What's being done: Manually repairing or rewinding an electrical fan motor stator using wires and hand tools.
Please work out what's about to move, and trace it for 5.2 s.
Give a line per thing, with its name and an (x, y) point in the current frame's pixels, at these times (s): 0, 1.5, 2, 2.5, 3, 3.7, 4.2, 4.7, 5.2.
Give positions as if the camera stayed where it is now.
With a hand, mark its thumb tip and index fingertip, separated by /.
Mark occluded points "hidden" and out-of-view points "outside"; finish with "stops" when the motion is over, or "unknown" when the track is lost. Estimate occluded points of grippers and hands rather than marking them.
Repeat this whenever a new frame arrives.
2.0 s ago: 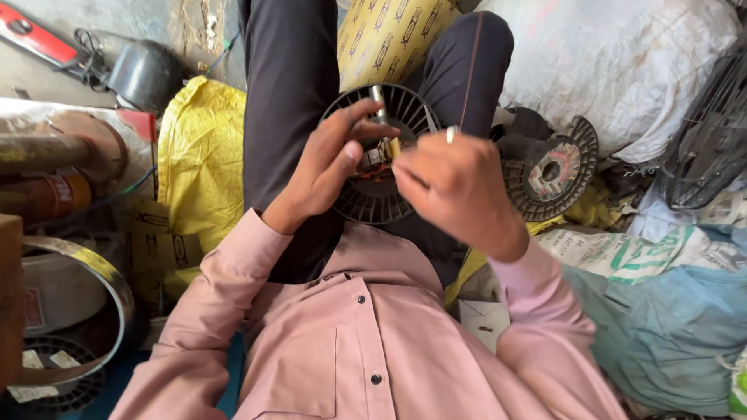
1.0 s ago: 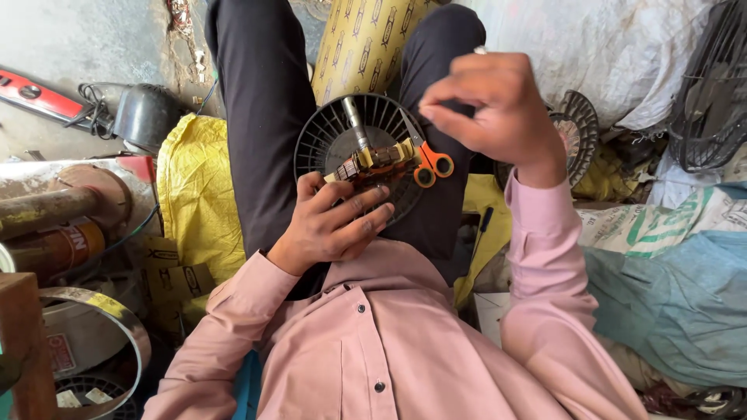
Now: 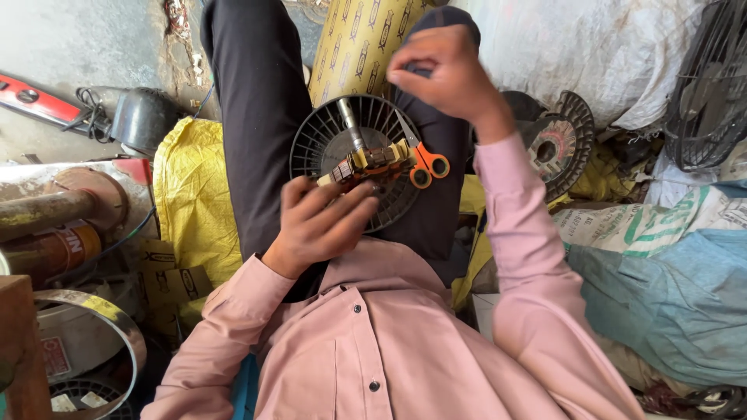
thin copper winding wire: (389, 103) (437, 69) (421, 75) (406, 81) (380, 125) (418, 89) (376, 126) (398, 68) (428, 85)
fan motor stator with metal shaft: (366, 167) (365, 167) (366, 167) (353, 169) (366, 166) (357, 171) (362, 168) (337, 176) (360, 171)
left hand: (358, 205)/(370, 196) (361, 222)/(384, 207) (353, 193)/(360, 136) (290, 150)/(324, 130) (374, 222)/(369, 190) (318, 182)/(327, 138) (361, 205)/(369, 201) (313, 167)/(338, 133) (336, 190)/(343, 164)
right hand: (393, 70)/(396, 73) (411, 210)/(429, 215) (352, 104)/(354, 100) (365, 204)/(384, 208) (378, 100)/(384, 100) (375, 221)/(390, 224) (375, 97)/(378, 104) (344, 157)/(366, 164) (393, 248)/(402, 245)

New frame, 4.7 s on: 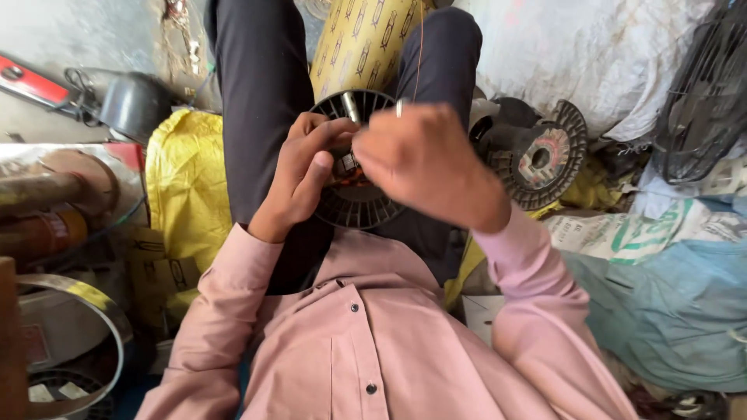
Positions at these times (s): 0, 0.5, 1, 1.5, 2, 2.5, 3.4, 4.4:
thin copper winding wire: (419, 61) (447, 80) (377, 119) (410, 103) (453, 82) (368, 121) (446, 87) hidden
fan motor stator with metal shaft: (350, 166) (374, 162) (373, 159) (368, 165) (373, 162) (381, 158) (371, 162) (367, 165)
left hand: (329, 155)/(353, 123) (349, 180)/(357, 154) (391, 216)/(395, 188) (345, 180)/(354, 116) (364, 213)/(378, 195) (365, 188)/(362, 157) (347, 195)/(347, 170) (332, 182)/(331, 105)
right hand: (358, 147)/(380, 156) (401, 241)/(411, 239) (386, 91)/(386, 93) (357, 113)/(368, 115) (404, 216)/(421, 220) (363, 92)/(367, 92) (403, 230)/(412, 231) (370, 68)/(381, 71)

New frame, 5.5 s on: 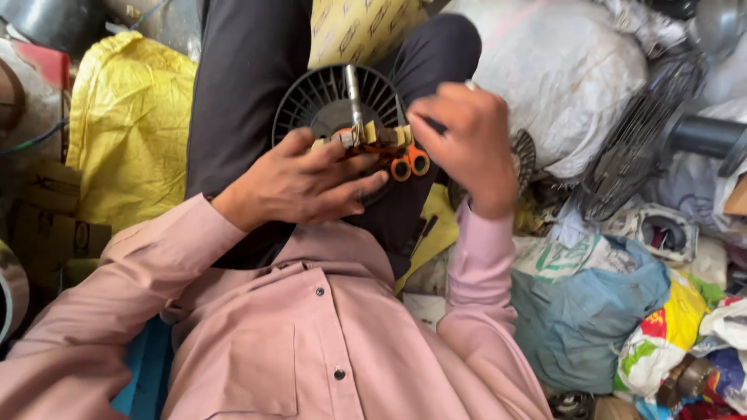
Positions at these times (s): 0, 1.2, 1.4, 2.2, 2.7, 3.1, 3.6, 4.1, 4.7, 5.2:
thin copper winding wire: hidden hidden (458, 29) (473, 78) (373, 104) (457, 64) (423, 83) (395, 99) (366, 94) (359, 98)
fan motor stator with metal shaft: (364, 140) (369, 139) (374, 136) (373, 140) (387, 137) (354, 140) (366, 138) (377, 138) stops
left hand: (359, 202)/(384, 174) (360, 198)/(380, 175) (369, 189)/(381, 169) (358, 199)/(381, 180) (376, 158)/(392, 96) (335, 136)/(348, 95) (360, 193)/(377, 171) (375, 176)/(386, 162) (363, 168)/(389, 156) (356, 170)/(387, 162)
right hand: (411, 114)/(417, 114) (429, 144)/(438, 145) (402, 80)/(407, 81) (385, 211)/(404, 217) (380, 58)/(379, 60) (370, 158)/(388, 168) (421, 105)/(428, 113) (407, 72)/(414, 73) (376, 72)/(380, 68) (370, 73)/(373, 71)

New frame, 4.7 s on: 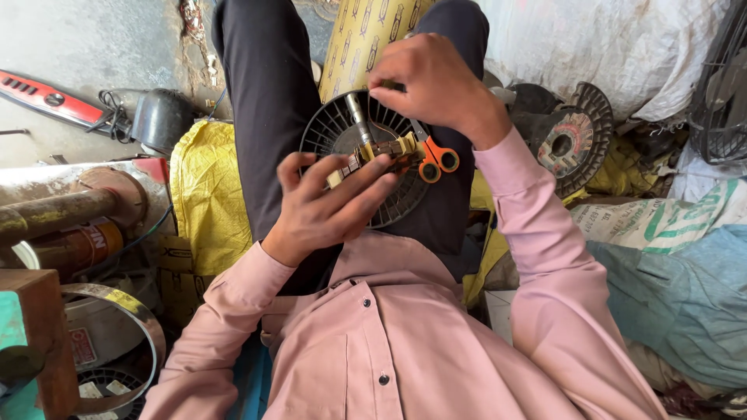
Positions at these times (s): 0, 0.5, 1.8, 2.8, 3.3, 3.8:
thin copper winding wire: (369, 114) (368, 119) (432, 54) (431, 39) (431, 31) hidden
fan motor stator with metal shaft: (373, 157) (378, 155) (368, 158) (384, 136) (364, 148) (377, 141)
left hand: (372, 187)/(389, 171) (373, 188)/(397, 174) (310, 119)/(327, 110) (366, 150)/(374, 89) (304, 128)/(337, 108) (384, 204)/(388, 165)
right hand: (372, 92)/(374, 87) (371, 93)/(373, 90) (392, 211)/(404, 214) (358, 87)/(360, 84) (378, 180)/(381, 177) (406, 94)/(415, 98)

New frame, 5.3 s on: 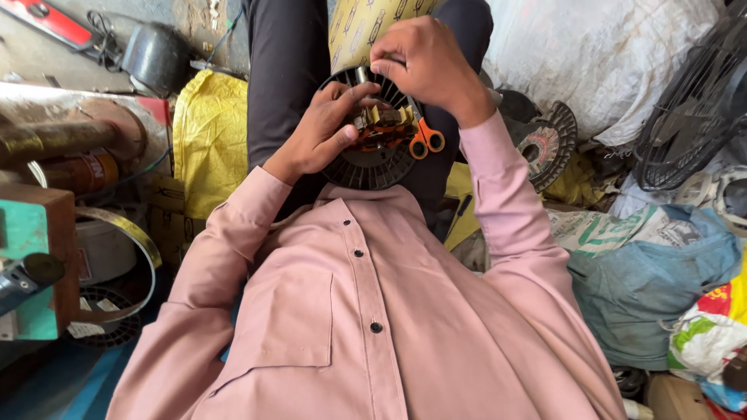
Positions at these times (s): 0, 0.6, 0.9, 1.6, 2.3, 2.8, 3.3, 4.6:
thin copper winding wire: hidden (449, 52) hidden hidden hidden hidden (422, 41) hidden
fan motor stator with metal shaft: (381, 126) (375, 124) (377, 123) (358, 129) (377, 123) (378, 122) (356, 132) (388, 123)
left hand: (356, 132)/(372, 84) (365, 173)/(371, 148) (376, 180)/(388, 153) (319, 127)/(353, 84) (377, 182)/(388, 143) (379, 174)/(388, 139) (339, 124)/(358, 85) (375, 142)/(378, 87)
right hand: (368, 65)/(376, 61) (384, 162)/(387, 163) (419, 113)/(424, 117) (361, 102)/(371, 102) (401, 82)/(407, 87) (384, 63)/(393, 66) (361, 118)/(373, 117) (374, 69)/(379, 67)

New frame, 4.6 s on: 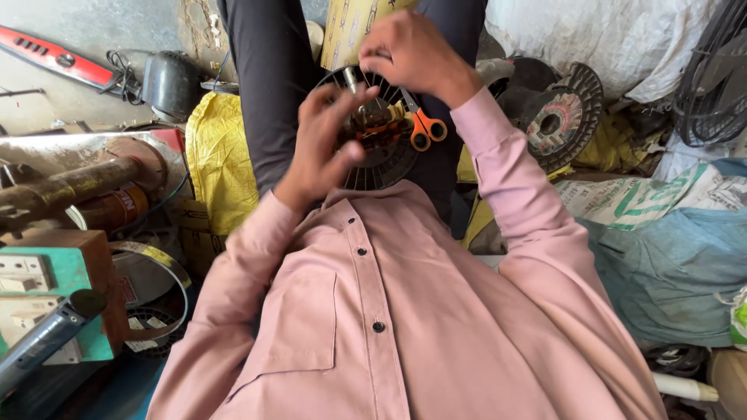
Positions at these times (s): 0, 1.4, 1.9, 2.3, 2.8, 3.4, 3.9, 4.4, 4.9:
thin copper winding wire: hidden hidden hidden hidden (409, 55) hidden hidden (420, 69) (391, 93)
fan motor stator with metal shaft: (373, 125) (373, 124) (370, 130) (370, 130) (359, 132) (366, 126) (364, 134) (359, 130) (365, 123)
left hand: (363, 147)/(358, 90) (378, 173)/(386, 150) (374, 171)/(379, 150) (355, 142)/(355, 82) (307, 107)/(325, 84) (373, 170)/(379, 146) (340, 121)/(347, 71) (319, 124)/(316, 104) (375, 180)/(379, 150)
right hand: (359, 67)/(364, 64) (386, 73)/(389, 74) (390, 64)/(392, 58) (365, 48)/(366, 43) (366, 159)/(373, 163) (381, 73)/(389, 74) (341, 57)/(351, 56) (380, 174)/(379, 173) (396, 66)/(404, 64)

